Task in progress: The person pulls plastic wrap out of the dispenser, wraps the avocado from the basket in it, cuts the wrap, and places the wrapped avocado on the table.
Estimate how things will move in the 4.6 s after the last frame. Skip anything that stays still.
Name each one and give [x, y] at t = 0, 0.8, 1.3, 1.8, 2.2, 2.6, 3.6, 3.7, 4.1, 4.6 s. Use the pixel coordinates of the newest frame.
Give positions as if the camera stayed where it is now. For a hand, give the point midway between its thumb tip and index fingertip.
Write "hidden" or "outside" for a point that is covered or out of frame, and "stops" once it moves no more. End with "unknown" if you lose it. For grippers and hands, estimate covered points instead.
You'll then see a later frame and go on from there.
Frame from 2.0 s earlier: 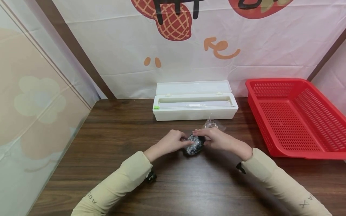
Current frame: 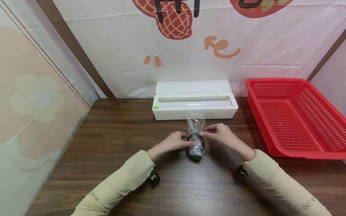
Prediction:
left hand: [185, 141] [186, 137] [188, 137] [187, 134] [188, 132] [188, 132] stops

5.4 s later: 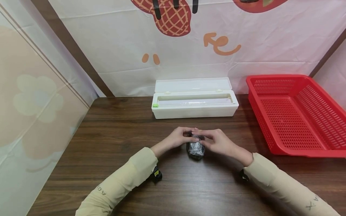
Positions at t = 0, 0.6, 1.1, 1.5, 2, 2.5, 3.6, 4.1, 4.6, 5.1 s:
plastic-wrapped avocado: [196, 147] [195, 147] [196, 146] [195, 145] [195, 144] [195, 144] [192, 141] [195, 135] [196, 134] [198, 134]
left hand: [191, 134] [191, 134] [188, 139] [189, 139] [189, 139] [189, 137] [184, 134] stops
right hand: [189, 138] [188, 138] [188, 140] [187, 141] [187, 144] [189, 144] [185, 140] [189, 133] [191, 131] [194, 128]

